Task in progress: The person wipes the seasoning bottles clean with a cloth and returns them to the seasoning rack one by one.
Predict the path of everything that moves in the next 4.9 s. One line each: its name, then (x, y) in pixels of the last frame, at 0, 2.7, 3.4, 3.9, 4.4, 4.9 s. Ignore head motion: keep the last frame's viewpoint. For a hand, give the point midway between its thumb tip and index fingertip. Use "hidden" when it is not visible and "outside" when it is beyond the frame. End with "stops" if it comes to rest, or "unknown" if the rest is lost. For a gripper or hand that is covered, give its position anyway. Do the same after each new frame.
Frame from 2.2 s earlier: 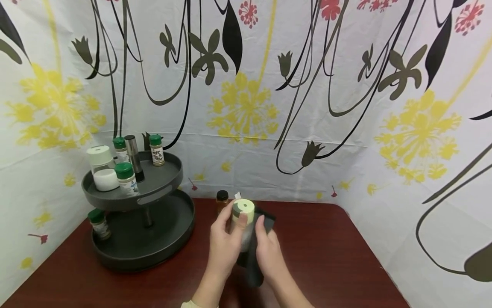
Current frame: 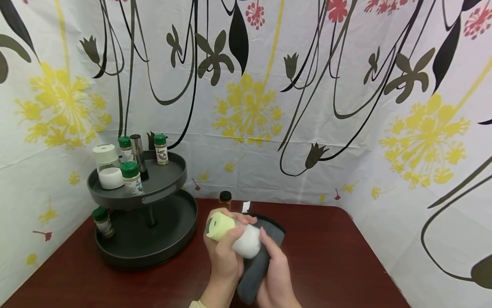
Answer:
white seasoning bottle with pale yellow lid: (235, 235) (241, 240) (240, 237) (233, 234) (225, 229) (225, 233)
dark gray cloth with black trim: (258, 257) hidden (267, 248) (266, 251) (265, 252) (256, 267)
left hand: (242, 220) (242, 220) (232, 215) (224, 212) (215, 210) (223, 214)

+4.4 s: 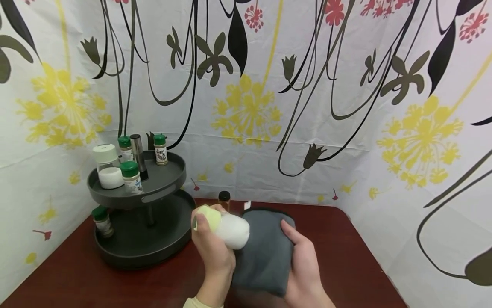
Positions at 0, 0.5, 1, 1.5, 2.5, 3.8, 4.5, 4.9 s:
white seasoning bottle with pale yellow lid: (224, 228) (224, 230) (186, 226) (134, 227) (131, 238) stops
dark gray cloth with black trim: (263, 251) (255, 266) (261, 259) (258, 262) (259, 265) (268, 264) (268, 264) (263, 262)
left hand: (214, 208) (222, 212) (199, 213) (143, 214) (132, 229) (225, 207) (229, 204) (236, 202)
right hand: (279, 219) (278, 235) (294, 235) (290, 237) (290, 241) (298, 241) (295, 240) (292, 237)

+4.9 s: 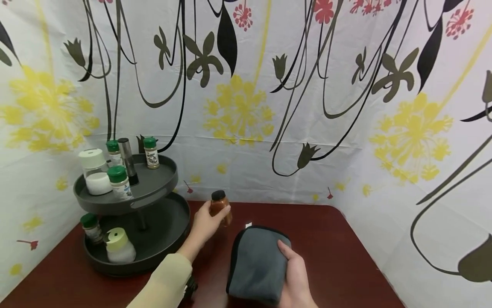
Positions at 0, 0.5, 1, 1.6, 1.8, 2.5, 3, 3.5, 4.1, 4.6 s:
dark gray cloth with black trim: (258, 264) (273, 235) (268, 220) (267, 228) (266, 228) (261, 247) (264, 250) (262, 257) (257, 252) (254, 246)
brown spice jar with black lid: (221, 208) (232, 218) (241, 230) (245, 237) (244, 232) (234, 239) (239, 241) (240, 246) (234, 246) (232, 245)
left hand: (229, 205) (244, 216) (257, 227) (257, 231) (258, 226) (253, 234) (256, 238) (257, 243) (253, 244) (249, 240)
right hand: (286, 238) (293, 210) (266, 213) (266, 218) (266, 214) (263, 227) (267, 227) (266, 229) (259, 228) (257, 226)

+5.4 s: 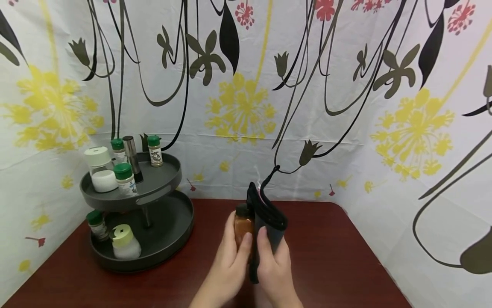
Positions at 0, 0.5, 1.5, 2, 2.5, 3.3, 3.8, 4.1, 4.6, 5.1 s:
dark gray cloth with black trim: (267, 226) (260, 244) (274, 228) (272, 243) (254, 263) (255, 249) (248, 267) (265, 232) (255, 256) (268, 232)
brown spice jar with black lid: (244, 227) (241, 221) (254, 227) (255, 226) (245, 221) (242, 223) (241, 221) (245, 225) (236, 225) (249, 224)
left hand: (251, 215) (248, 211) (260, 218) (261, 217) (252, 212) (250, 214) (248, 212) (252, 216) (244, 214) (253, 218)
right hand: (262, 220) (253, 235) (275, 217) (273, 221) (257, 231) (259, 220) (250, 232) (267, 211) (259, 231) (266, 220)

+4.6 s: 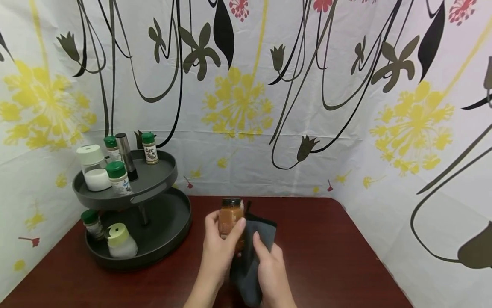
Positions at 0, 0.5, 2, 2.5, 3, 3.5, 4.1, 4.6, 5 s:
dark gray cloth with black trim: (251, 254) (265, 229) (256, 237) (260, 224) (266, 239) (262, 231) (254, 253) (247, 259) (264, 233)
brown spice jar with black lid: (232, 222) (245, 221) (239, 221) (241, 223) (228, 231) (237, 234) (239, 233) (235, 232) (241, 233)
left hand: (240, 212) (250, 215) (241, 213) (244, 217) (227, 216) (246, 224) (249, 222) (244, 222) (250, 221)
right hand: (256, 229) (263, 217) (257, 221) (261, 210) (274, 218) (264, 212) (256, 224) (251, 235) (265, 217)

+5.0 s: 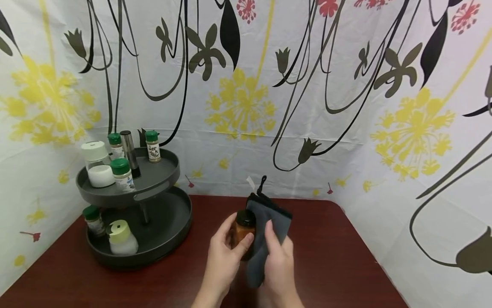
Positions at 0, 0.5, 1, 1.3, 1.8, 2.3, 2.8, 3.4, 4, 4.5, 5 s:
dark gray cloth with black trim: (266, 233) (260, 240) (244, 266) (261, 229) (258, 236) (249, 258) (268, 246) (261, 243) (267, 240) (252, 261) (267, 236)
brown spice jar with black lid: (244, 232) (242, 227) (238, 227) (239, 227) (240, 229) (231, 233) (233, 237) (242, 232) (248, 237) (241, 230) (245, 229)
left hand: (252, 221) (251, 218) (245, 217) (248, 216) (250, 220) (238, 212) (246, 220) (249, 221) (256, 227) (246, 221) (252, 221)
right hand: (268, 217) (262, 217) (249, 232) (260, 214) (260, 214) (253, 236) (276, 225) (258, 227) (269, 224) (257, 240) (265, 233)

